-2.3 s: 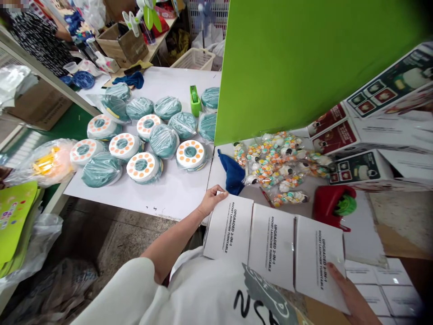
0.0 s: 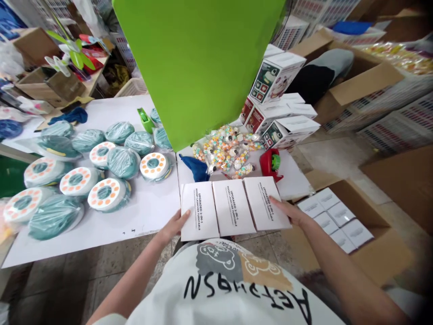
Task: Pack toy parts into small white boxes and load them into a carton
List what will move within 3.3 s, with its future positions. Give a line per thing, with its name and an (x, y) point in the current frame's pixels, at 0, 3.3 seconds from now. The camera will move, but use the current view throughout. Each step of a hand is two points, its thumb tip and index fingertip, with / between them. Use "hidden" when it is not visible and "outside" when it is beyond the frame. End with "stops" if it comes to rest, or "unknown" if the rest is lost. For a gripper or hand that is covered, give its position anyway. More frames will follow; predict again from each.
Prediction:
white printed toy box: (199, 211) (366, 189)
white printed toy box: (233, 207) (395, 207)
white printed toy box: (266, 203) (423, 228)
left hand: (191, 208)/(188, 206) (370, 181)/(355, 185)
right hand: (268, 198)/(263, 201) (420, 235)/(412, 238)

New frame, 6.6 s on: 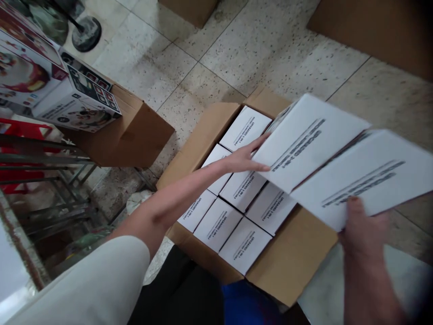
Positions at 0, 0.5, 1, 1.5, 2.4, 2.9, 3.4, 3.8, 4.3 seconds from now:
white printed toy box: (308, 144) (295, 158) (293, 155) (291, 150) (288, 136) (294, 148) (311, 139) (298, 148) (293, 148)
white printed toy box: (365, 181) (350, 192) (341, 184) (343, 179) hidden hidden (366, 233) (371, 241) (373, 228)
left hand: (275, 172)/(271, 133) (272, 150)/(262, 142) (267, 165)/(259, 145) (300, 181)/(276, 139) (301, 167)/(286, 116) (327, 155)/(302, 106) (327, 155)/(309, 100) (303, 173)/(292, 127) (309, 174)/(301, 128)
right hand: (344, 199)/(361, 191) (370, 194)/(355, 190) (331, 187)/(384, 178) (303, 173)/(381, 177) unknown

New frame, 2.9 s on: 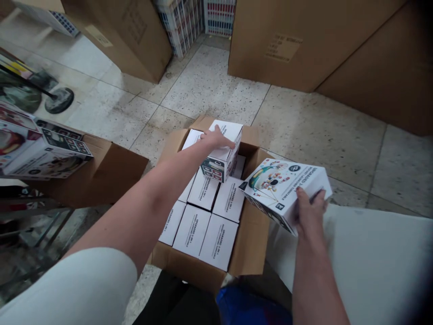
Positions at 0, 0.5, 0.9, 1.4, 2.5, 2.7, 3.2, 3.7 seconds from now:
white printed toy box: (222, 149) (226, 141) (221, 149) (219, 149) (187, 193) stops
white printed toy box: hidden (290, 195) (294, 199) (284, 188) (232, 234) stops
left hand: (234, 148)/(215, 123) (234, 148)/(213, 120) (227, 163)/(208, 136) (230, 163)/(215, 136) (159, 180)/(156, 174) (166, 182)/(164, 179) (169, 184)/(171, 181) (175, 187)/(170, 182)

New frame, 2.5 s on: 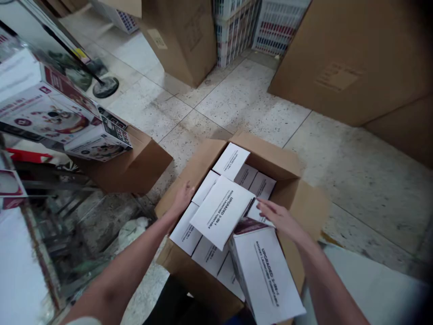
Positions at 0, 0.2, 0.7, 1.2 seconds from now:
left hand: (196, 189)/(191, 181) (195, 190)/(191, 184) (196, 192)/(197, 188) (202, 196)/(196, 189)
right hand: (256, 203)/(254, 198) (255, 177)/(255, 176) (236, 163)/(232, 166) (240, 159)/(242, 157)

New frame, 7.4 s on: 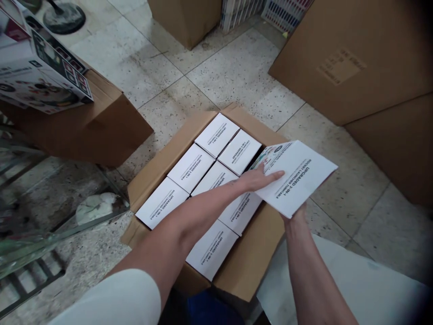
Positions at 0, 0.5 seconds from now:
white printed toy box: (294, 176) (276, 165)
left hand: (287, 172)/(264, 161) (269, 157)/(254, 153)
right hand: (297, 184)/(289, 177) (291, 163)/(295, 157)

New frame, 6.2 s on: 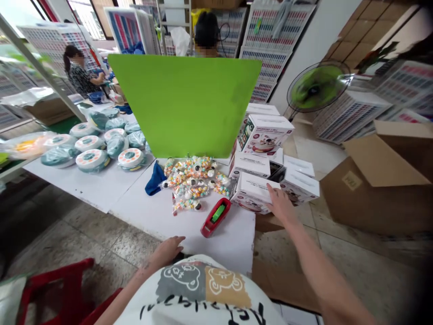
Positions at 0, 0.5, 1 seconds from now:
toy box with loose lid: (255, 193) (257, 196) (265, 202)
right hand: (268, 202)/(268, 185) (279, 190)/(278, 184) (299, 187)/(298, 190)

